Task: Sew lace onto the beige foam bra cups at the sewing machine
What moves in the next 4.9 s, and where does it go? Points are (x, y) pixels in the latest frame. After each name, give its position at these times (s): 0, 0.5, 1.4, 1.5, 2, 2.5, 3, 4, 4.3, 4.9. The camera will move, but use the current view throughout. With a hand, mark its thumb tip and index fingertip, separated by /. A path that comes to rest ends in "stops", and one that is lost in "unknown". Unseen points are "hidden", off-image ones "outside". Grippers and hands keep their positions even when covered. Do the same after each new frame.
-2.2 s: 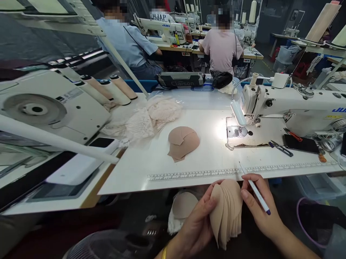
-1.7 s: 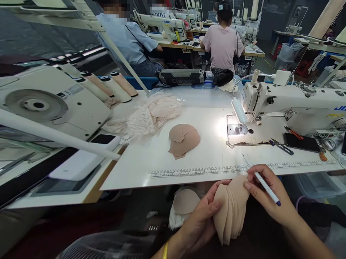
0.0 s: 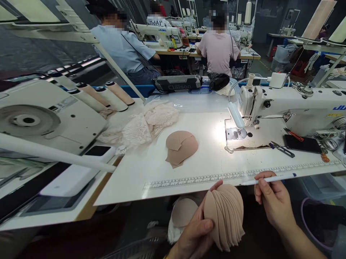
white marking pen: (269, 179) (260, 185) (263, 178) (259, 180) (264, 181) (264, 184) (263, 184) (264, 186) (259, 188) (260, 190)
left hand: (212, 223)/(219, 184) (207, 213)/(216, 179) (212, 234)/(217, 186) (213, 233)/(219, 187) (214, 231)/(220, 187) (213, 231)/(221, 186) (214, 231)/(220, 187) (216, 229)/(220, 187) stops
right hand: (260, 180)/(256, 180) (243, 193)/(246, 184) (256, 176)/(253, 184) (255, 176)/(254, 187) (258, 180)/(255, 188) (257, 186)/(254, 193) (254, 185)/(252, 193) (255, 187)/(253, 195) (251, 189)/(249, 198) (250, 192)/(248, 200)

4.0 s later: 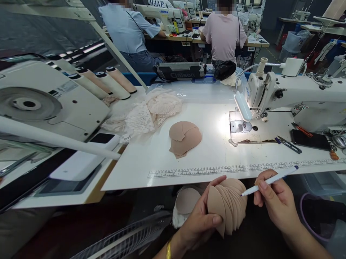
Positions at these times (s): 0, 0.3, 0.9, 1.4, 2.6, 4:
stack of beige foam cup pieces: (227, 206) (227, 205) (227, 206) (227, 206) (228, 205) (218, 182)
white marking pen: (269, 181) (264, 182) (264, 184) (265, 183) (260, 188) (261, 162)
left hand: (219, 220)/(223, 179) (219, 220)/(224, 179) (220, 219)/(224, 179) (222, 221)/(226, 180) (224, 221)/(226, 179) (207, 200)/(219, 166)
right hand: (259, 182)/(257, 189) (255, 183)/(253, 191) (254, 186)/(252, 193) (254, 185)/(251, 191) (249, 191)/(244, 194) (256, 159)/(252, 165)

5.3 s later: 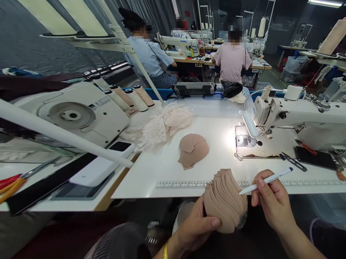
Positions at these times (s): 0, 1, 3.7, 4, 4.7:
stack of beige foam cup pieces: (225, 201) (225, 202) (211, 161) (199, 125) (197, 124)
stack of beige foam cup pieces: (193, 150) (193, 150) (193, 150) (193, 150) (202, 157)
white marking pen: (266, 181) (266, 186) (270, 181) (267, 178) (236, 165)
left hand: (220, 223)/(230, 183) (222, 225)/(231, 185) (215, 173)/(215, 147) (203, 121)/(195, 116) (206, 170)/(202, 142)
right hand: (260, 179)/(255, 187) (258, 185)/(253, 191) (263, 180)/(257, 183) (262, 175)/(258, 180) (227, 162)/(224, 160)

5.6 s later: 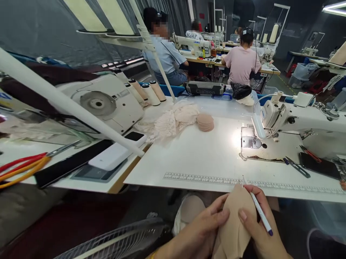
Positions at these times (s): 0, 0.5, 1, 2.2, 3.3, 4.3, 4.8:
stack of beige foam cup pieces: (236, 224) (242, 225) (236, 230) (237, 221) (239, 209) (226, 203) (227, 205)
white marking pen: (259, 210) (263, 208) (262, 203) (267, 199) (257, 209) (270, 197) (265, 200)
left hand: (227, 210)/(238, 195) (229, 215)/(240, 192) (227, 208)/(241, 197) (226, 203)/(239, 192) (219, 189)/(236, 186) (212, 196)/(225, 181) (214, 197)/(226, 181)
right hand: (243, 210)/(245, 191) (257, 204)/(248, 190) (253, 195)/(247, 190) (258, 199)/(253, 184) (248, 205)/(252, 184) (263, 191)/(260, 202) (259, 195)/(255, 201)

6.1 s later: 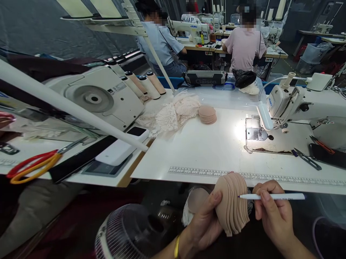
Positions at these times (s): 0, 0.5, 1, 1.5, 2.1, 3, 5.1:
stack of beige foam cup pieces: (232, 202) (233, 202) (233, 202) (232, 202) (232, 202) (248, 177) hidden
white marking pen: (271, 196) (270, 197) (268, 200) (266, 202) (268, 207) (283, 180) (275, 176)
left hand: (220, 191)/(233, 178) (222, 191)/(234, 176) (223, 190)/(236, 177) (221, 191)/(234, 176) (223, 192)/(234, 175) (226, 220)/(234, 160) unknown
right hand: (263, 193)/(259, 199) (261, 194)/(258, 202) (259, 197)/(255, 204) (256, 200)/(252, 205) (259, 204)/(252, 205) (256, 185)/(261, 164) (268, 172)/(261, 180)

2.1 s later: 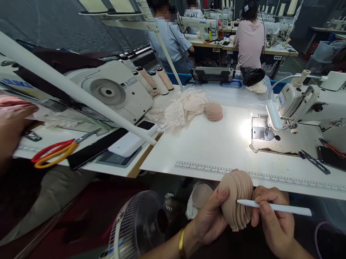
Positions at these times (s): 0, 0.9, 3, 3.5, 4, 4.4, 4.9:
stack of beige foam cup pieces: (236, 199) (254, 176) hidden (234, 185) stops
white marking pen: (274, 207) (290, 181) (281, 177) (281, 181) (280, 184) stops
left hand: (228, 189)/(239, 173) (232, 216)/(240, 158) unknown
right hand: (264, 203)/(257, 204) (262, 184)/(267, 163) (274, 172)/(267, 180) (273, 177)/(267, 186) (273, 181)/(265, 187) stops

